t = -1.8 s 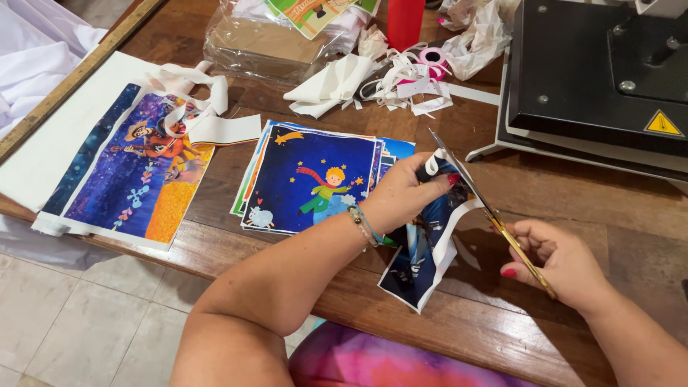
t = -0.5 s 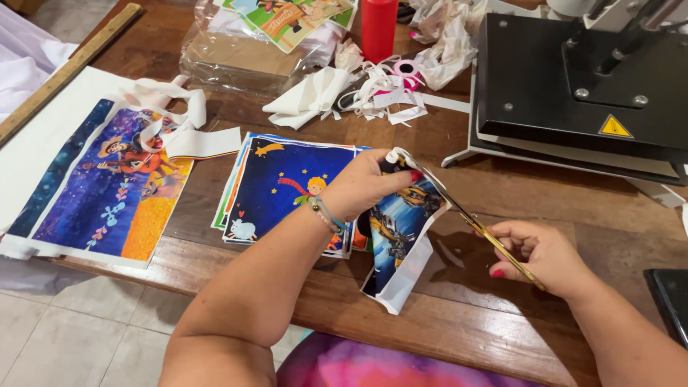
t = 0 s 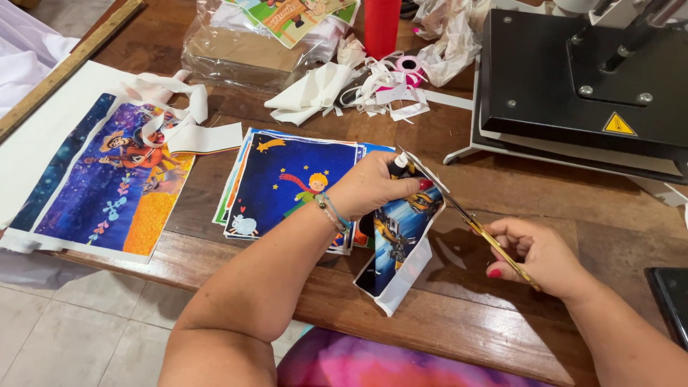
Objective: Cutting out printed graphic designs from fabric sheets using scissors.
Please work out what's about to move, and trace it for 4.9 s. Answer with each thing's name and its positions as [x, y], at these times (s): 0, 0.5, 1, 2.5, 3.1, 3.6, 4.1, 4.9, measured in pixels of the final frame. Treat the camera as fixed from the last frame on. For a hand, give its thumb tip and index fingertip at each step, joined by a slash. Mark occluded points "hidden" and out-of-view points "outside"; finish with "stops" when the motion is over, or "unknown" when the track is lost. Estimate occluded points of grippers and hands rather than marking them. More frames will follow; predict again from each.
left hand: [428, 185]/[432, 179] [421, 172]/[422, 170] [424, 175]/[426, 173] [430, 186]/[438, 180] [434, 189]/[442, 183] [420, 189]/[431, 184] [421, 194]/[430, 191] [426, 189]/[431, 189]

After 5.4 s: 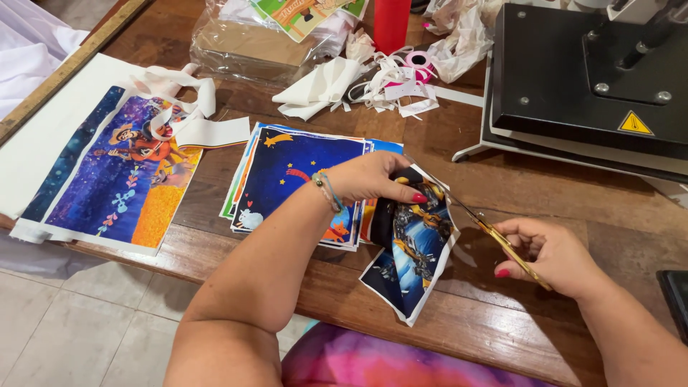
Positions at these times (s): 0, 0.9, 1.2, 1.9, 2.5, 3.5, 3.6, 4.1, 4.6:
gold-handled scissors: [482, 224] [486, 216] [481, 219] [472, 221] [474, 218] [471, 216] stops
dark blue robot-print fabric: [414, 244] [420, 227] [418, 235] [421, 241] [426, 235] stops
left hand: [422, 200]/[424, 192] [426, 170]/[428, 166] [428, 180]/[425, 178] [423, 182]/[426, 178] [418, 163]/[415, 171] [422, 165]/[422, 169] [424, 168]/[426, 172] [424, 166]/[422, 172] [429, 170]/[433, 174]
right hand: [497, 275]/[494, 233] [500, 267]/[496, 229] [497, 271]/[493, 233] [487, 272]/[484, 236] [488, 268]/[484, 235] [484, 267]/[482, 234] stops

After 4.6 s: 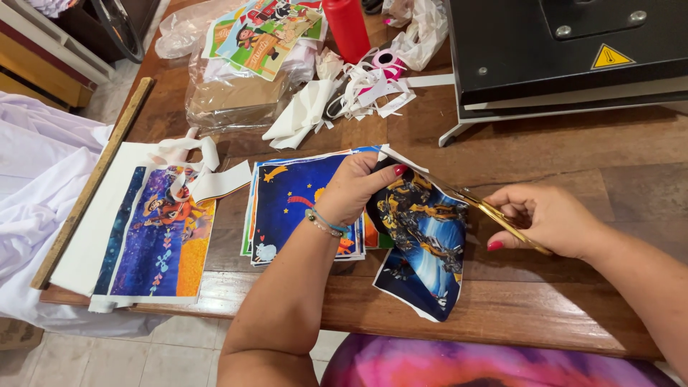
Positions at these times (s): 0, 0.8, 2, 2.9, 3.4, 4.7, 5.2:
gold-handled scissors: [467, 198] [460, 195] [458, 193] [460, 194] [463, 197] [503, 172] [503, 172]
dark blue robot-print fabric: [420, 234] [424, 237] [425, 238] [426, 240] [425, 241] [432, 268] [427, 261]
left hand: [403, 169]/[410, 171] [413, 175]/[421, 174] [405, 165]/[407, 175] [411, 170]/[411, 184] [415, 175]/[410, 193] [415, 260]/[421, 266] [419, 198]/[424, 214]
right hand: [490, 246]/[482, 212] [481, 246]/[474, 212] [477, 246]/[472, 211] [479, 248]/[473, 213] [481, 248]/[473, 213] [483, 197]/[448, 178] [562, 231]/[565, 232]

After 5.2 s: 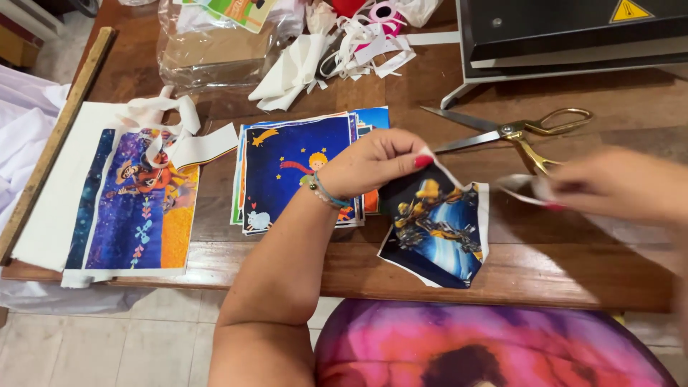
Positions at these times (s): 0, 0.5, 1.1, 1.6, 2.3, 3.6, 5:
gold-handled scissors: [509, 131] [509, 131] [509, 131] [509, 131] [509, 131] [520, 153] [567, 188]
dark blue robot-print fabric: [434, 224] [447, 215] [437, 161] [441, 181] [423, 174] [393, 165] [402, 181]
white fabric trim strip: [522, 189] [536, 228] stops
left hand: [428, 158]/[432, 175] [417, 147]/[426, 155] [420, 168]/[424, 147] [455, 197]/[444, 166] [441, 166]/[446, 144] [419, 148]/[404, 129] [428, 154]/[426, 136]
right hand: [555, 195]/[558, 196] [510, 215]/[498, 137] [430, 173]/[431, 127] [442, 163]/[449, 153] [440, 162]/[447, 158] [551, 187]/[531, 158] [576, 245]/[548, 212]

